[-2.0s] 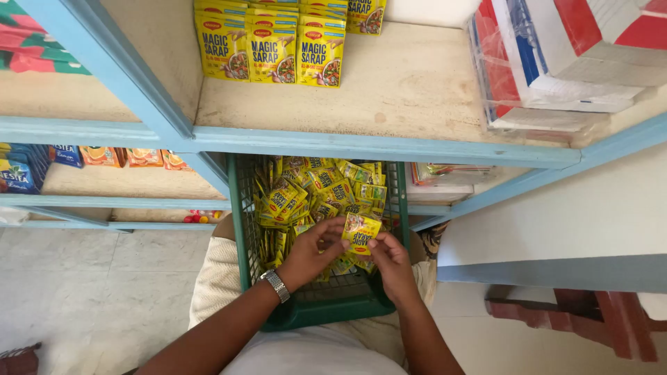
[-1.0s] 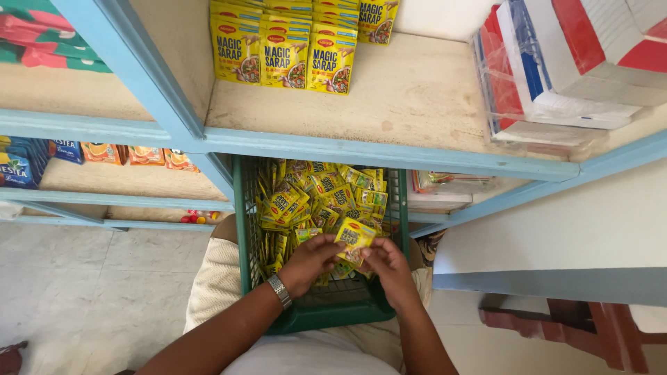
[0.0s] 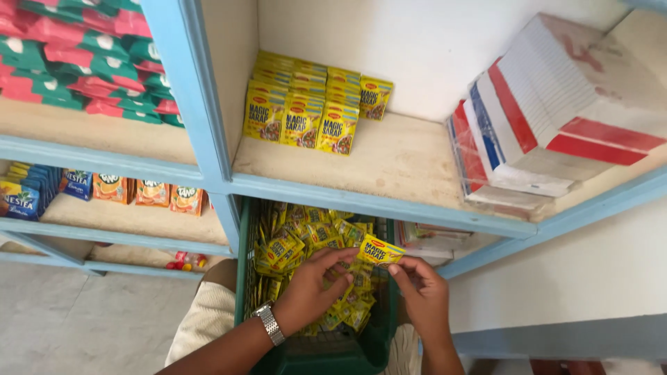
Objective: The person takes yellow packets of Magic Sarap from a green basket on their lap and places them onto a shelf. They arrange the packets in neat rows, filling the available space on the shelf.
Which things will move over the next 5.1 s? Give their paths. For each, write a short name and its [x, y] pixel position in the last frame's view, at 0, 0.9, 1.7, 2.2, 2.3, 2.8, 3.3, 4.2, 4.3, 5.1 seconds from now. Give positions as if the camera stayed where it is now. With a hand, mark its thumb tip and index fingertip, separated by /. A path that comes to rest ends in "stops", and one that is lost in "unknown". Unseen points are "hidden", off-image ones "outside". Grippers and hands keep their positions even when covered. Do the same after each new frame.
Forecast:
yellow Magic Sarap packet: [377, 256] [402, 124] [379, 107] stops
left hand: [349, 278]/[357, 251] [402, 164]/[380, 128] [394, 140]/[363, 110] [398, 138]/[370, 110] [399, 140]/[370, 111] [397, 141]/[363, 114] [399, 143]/[379, 118] [419, 175]/[431, 151] [420, 215]/[438, 188] [335, 311]/[348, 285]
right hand: [393, 269]/[394, 262] [414, 137]/[417, 132] [391, 116]/[392, 113] [390, 116]/[395, 107] [390, 115]/[396, 107] [389, 116]/[390, 109] [387, 117]/[388, 111] [425, 167]/[435, 151] [430, 214]/[440, 200] [349, 309]/[354, 282]

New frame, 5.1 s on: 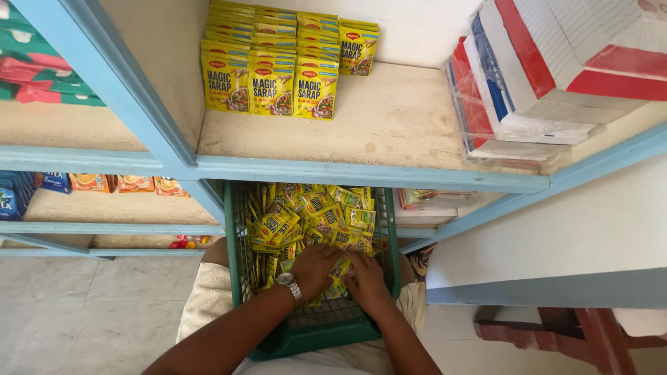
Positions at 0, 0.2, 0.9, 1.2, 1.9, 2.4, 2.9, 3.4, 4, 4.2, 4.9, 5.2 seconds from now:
yellow Magic Sarap packet: hidden hidden [331, 273] [339, 258] [350, 252] [358, 248] [387, 175] [376, 118] [366, 87] [363, 81] [353, 73] [350, 71]
left hand: [330, 281]/[341, 254] [326, 288]/[342, 262] [329, 271]/[339, 255] [329, 267]/[332, 260] [331, 259]/[337, 248] [333, 251]/[336, 233] [360, 223]/[364, 174] [383, 169]/[360, 119] [387, 125]/[357, 87] [384, 120]/[355, 82] [376, 115]/[351, 83] [362, 118]/[348, 82]
right hand: [344, 278]/[348, 251] [342, 284]/[343, 256] [344, 282]/[347, 274] [355, 268]/[350, 268] [365, 263]/[366, 260] [378, 246]/[378, 237] [408, 176]/[406, 172] [396, 123]/[398, 121] [387, 91]/[388, 89] [382, 86]/[384, 85] [375, 84]/[375, 78] [378, 87]/[375, 75]

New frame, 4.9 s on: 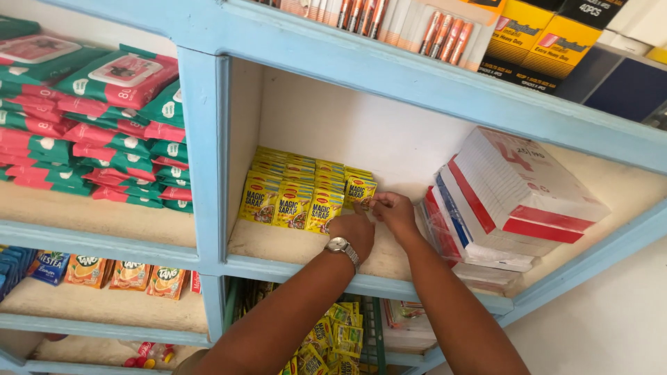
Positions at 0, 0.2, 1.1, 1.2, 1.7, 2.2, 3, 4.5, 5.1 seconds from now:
left hand: [372, 225]/[353, 201] [361, 227]/[351, 200] [361, 227]/[351, 199] [361, 227]/[351, 200] [371, 222]/[371, 211] [400, 284]/[410, 252] outside/[300, 341] [324, 367]/[325, 358] [332, 362]/[331, 352]
right hand: [371, 203]/[371, 199] [373, 205]/[371, 197] [372, 208]/[368, 197] [373, 206]/[369, 197] [379, 204]/[376, 195] [414, 248]/[414, 234] outside/[331, 357] [341, 371]/[342, 360] [360, 364]/[360, 352]

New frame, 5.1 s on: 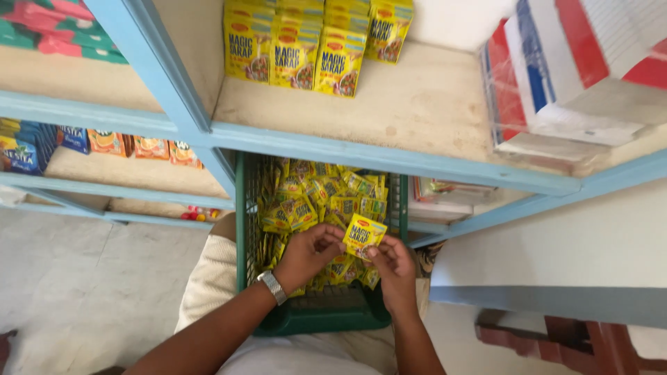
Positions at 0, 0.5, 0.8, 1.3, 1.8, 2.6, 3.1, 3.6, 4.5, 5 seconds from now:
yellow Magic Sarap packet: [364, 236] [393, 217] [407, 175] [406, 105] [391, 86] [376, 50] [378, 51] [375, 46] [380, 43] [380, 43]
left hand: [342, 248]/[342, 239] [356, 250]/[367, 210] [369, 215]/[377, 166] [394, 148]/[386, 101] [400, 130]/[387, 99] [406, 105]/[390, 63] [404, 106]/[377, 67] [405, 107]/[373, 71] [407, 108]/[386, 84] [425, 141]/[436, 133]
right hand: [372, 250]/[374, 239] [410, 229]/[415, 210] [429, 187]/[438, 165] [422, 119]/[428, 108] [408, 100]/[411, 96] [397, 66]/[401, 56] [392, 77]/[400, 61] [389, 73]/[401, 53] [408, 61]/[421, 42] [450, 82]/[473, 61]

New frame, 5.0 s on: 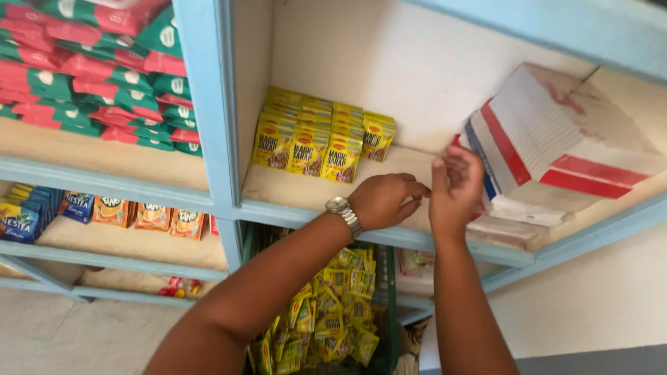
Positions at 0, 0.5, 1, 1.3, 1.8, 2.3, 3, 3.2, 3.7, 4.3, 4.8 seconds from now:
yellow Magic Sarap packet: hidden hidden hidden hidden [346, 305] [330, 294] [347, 296] [353, 294] [369, 273] [404, 192] [391, 162]
left hand: [420, 203]/[427, 197] [349, 292]/[358, 282] [310, 301]/[317, 271] [313, 320]/[320, 296] [334, 306]/[335, 286] [327, 310]/[330, 300] [330, 303]/[332, 293] [333, 303]/[337, 290] [342, 293]/[349, 264] [387, 240]/[380, 185] [405, 204]/[386, 178]
right hand: [435, 160]/[451, 148] [368, 285]/[369, 278] [334, 324]/[335, 299] [338, 320]/[337, 304] [351, 313]/[346, 309] [354, 307]/[350, 293] [358, 308]/[357, 303] [362, 307]/[359, 301] [382, 288]/[379, 283] [416, 206]/[415, 205] [403, 170]/[404, 168]

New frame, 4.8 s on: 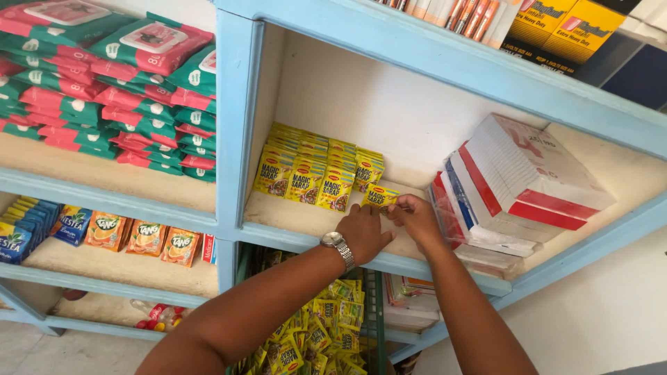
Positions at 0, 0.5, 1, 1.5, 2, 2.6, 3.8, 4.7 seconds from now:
yellow Magic Sarap packet: [379, 200] [371, 183] [366, 176] stops
left hand: [392, 237]/[375, 213] [391, 219]/[375, 197] [389, 215]/[369, 183] [389, 219]/[366, 184] [389, 220]/[364, 192] [395, 218]/[387, 222] [314, 355]/[319, 316] [309, 357]/[304, 330]
right hand: [390, 207]/[391, 206] [380, 191]/[381, 190] [374, 187]/[380, 179] [374, 185]/[378, 176] [377, 189]/[382, 178] [402, 175]/[408, 172] [335, 344]/[334, 325] [334, 351]/[331, 351]

